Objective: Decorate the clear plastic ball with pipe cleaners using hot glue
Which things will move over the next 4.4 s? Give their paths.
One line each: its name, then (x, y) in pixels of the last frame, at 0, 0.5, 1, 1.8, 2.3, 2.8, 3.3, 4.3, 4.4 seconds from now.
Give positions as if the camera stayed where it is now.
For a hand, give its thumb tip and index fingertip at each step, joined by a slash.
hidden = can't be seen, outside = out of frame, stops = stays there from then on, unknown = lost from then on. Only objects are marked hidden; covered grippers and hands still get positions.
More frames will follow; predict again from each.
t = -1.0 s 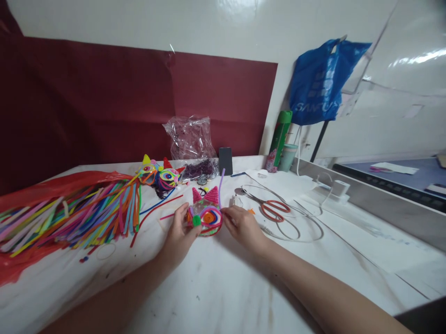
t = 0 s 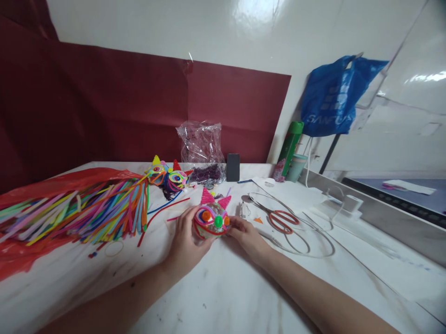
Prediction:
clear plastic ball decorated with pink ears: (212, 219) (200, 220) (201, 223) (206, 227) stops
light purple pipe cleaner: (227, 195) (224, 198) (235, 239) (242, 236) (235, 222) (230, 208) (222, 204) (221, 206) (219, 207)
left hand: (210, 234)/(201, 208) (202, 216)/(188, 203) (203, 220)/(191, 203) unknown
right hand: (223, 229)/(220, 221) (219, 235)/(216, 223) (221, 233)/(219, 230) (223, 233)/(221, 220) (224, 232)/(224, 237) (223, 232)/(226, 237) (225, 232)/(224, 237) (225, 233)/(221, 238) (225, 235)/(219, 239)

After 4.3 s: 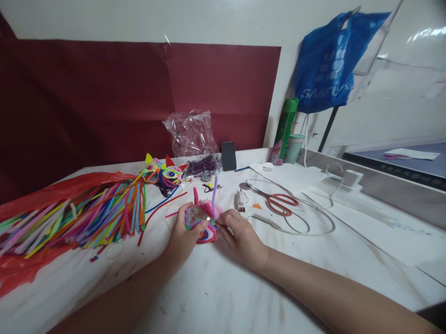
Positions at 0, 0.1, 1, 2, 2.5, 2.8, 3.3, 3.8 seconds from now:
clear plastic ball decorated with pink ears: (201, 222) (201, 221) (194, 215) stops
light purple pipe cleaner: (214, 198) (212, 199) (198, 199) (207, 198) (220, 213) stops
white hot glue gun: (240, 201) (240, 201) (240, 201) (238, 189) (220, 208) stops
left hand: (205, 219)/(194, 204) (205, 218)/(194, 203) (191, 210)/(185, 199) (193, 211)/(183, 200) (195, 213)/(185, 200) stops
right hand: (221, 225)/(217, 230) (220, 227)/(215, 231) (263, 181)/(260, 180) (251, 210)/(247, 212) (242, 235)/(238, 234) unknown

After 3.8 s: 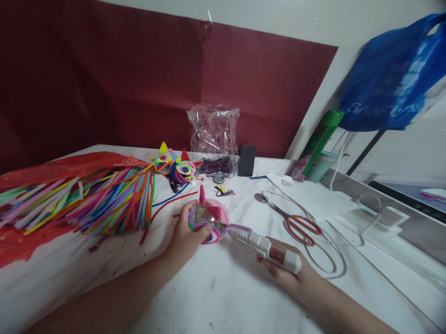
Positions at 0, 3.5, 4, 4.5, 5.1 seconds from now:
light purple pipe cleaner: (236, 226) (232, 220) (235, 218) (229, 219) (221, 206)
white hot glue gun: (264, 247) hidden (264, 247) (272, 241) (260, 228)
left hand: (211, 223)/(200, 202) (211, 221)/(199, 203) (210, 220)/(199, 202) (209, 219)/(199, 202) (205, 215)/(195, 201)

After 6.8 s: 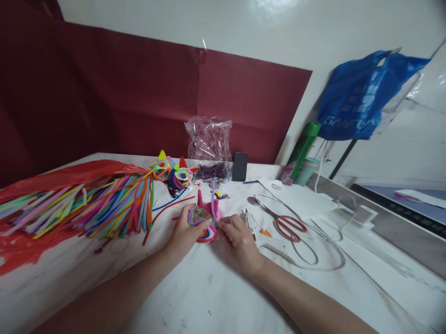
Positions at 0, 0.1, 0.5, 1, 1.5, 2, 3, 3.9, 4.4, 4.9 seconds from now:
light purple pipe cleaner: (213, 199) (213, 199) (203, 203) (200, 201) (196, 201) (201, 203) (202, 203) (200, 203) (201, 203) (207, 202)
right hand: (221, 229)/(213, 226) (222, 228)/(213, 226) (219, 231)/(211, 231) (219, 238)/(208, 235) (221, 235)/(209, 231) (218, 231)/(220, 221) (219, 228)/(220, 220) (219, 224)/(220, 218) (215, 226)/(219, 219) (223, 223)/(223, 218)

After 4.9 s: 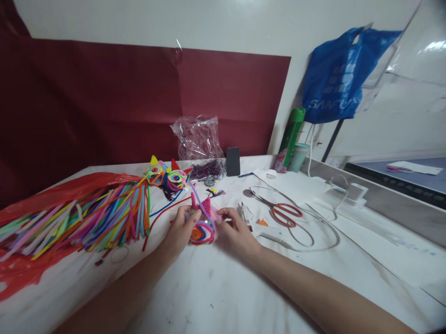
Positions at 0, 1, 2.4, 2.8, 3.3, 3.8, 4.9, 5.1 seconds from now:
clear plastic ball decorated with pink ears: (203, 224) (210, 227) (206, 225) (207, 226) (208, 227) (209, 229) stops
light purple pipe cleaner: (199, 201) (216, 202) (212, 202) (214, 206) (209, 217) (204, 223) stops
left hand: (199, 211)/(195, 210) (208, 236)/(205, 210) (208, 235)/(203, 206) (211, 238)/(203, 210) (213, 239)/(202, 212) (216, 240)/(203, 212) (201, 219)/(194, 218) (200, 221)/(194, 219)
right hand: (217, 219)/(217, 215) (228, 209)/(223, 213) (226, 218)/(219, 214) (227, 219)/(220, 216) (227, 221)/(219, 222) (223, 226)/(213, 224) stops

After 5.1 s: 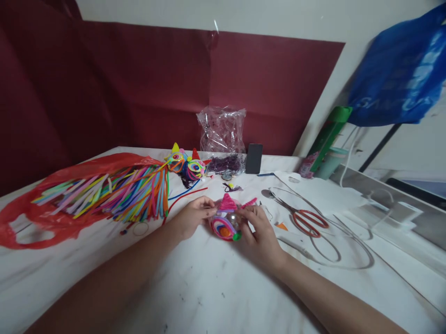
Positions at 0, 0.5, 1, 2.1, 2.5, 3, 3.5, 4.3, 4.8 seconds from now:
clear plastic ball decorated with pink ears: (226, 222) (227, 219) (232, 216) (223, 213) (224, 214) (225, 215) (226, 217) (230, 219) (231, 219)
light purple pipe cleaner: (223, 212) (224, 211) (229, 208) (226, 208) (230, 207) (224, 213) (225, 216) (228, 221) (229, 223)
left hand: (219, 211)/(212, 208) (220, 208)/(218, 205) (219, 207)/(219, 203) (223, 228)/(212, 192) (227, 227)/(214, 195) (230, 230)/(217, 196) (231, 233)/(220, 198) (231, 235)/(225, 200) (231, 234)/(225, 201)
right hand: (243, 221)/(232, 214) (245, 216)/(235, 212) (252, 207)/(250, 207) (244, 209)/(242, 209) (246, 211)/(239, 203) (242, 218)/(232, 208) (239, 224)/(229, 214) (241, 222)/(232, 220) (238, 225)/(228, 223)

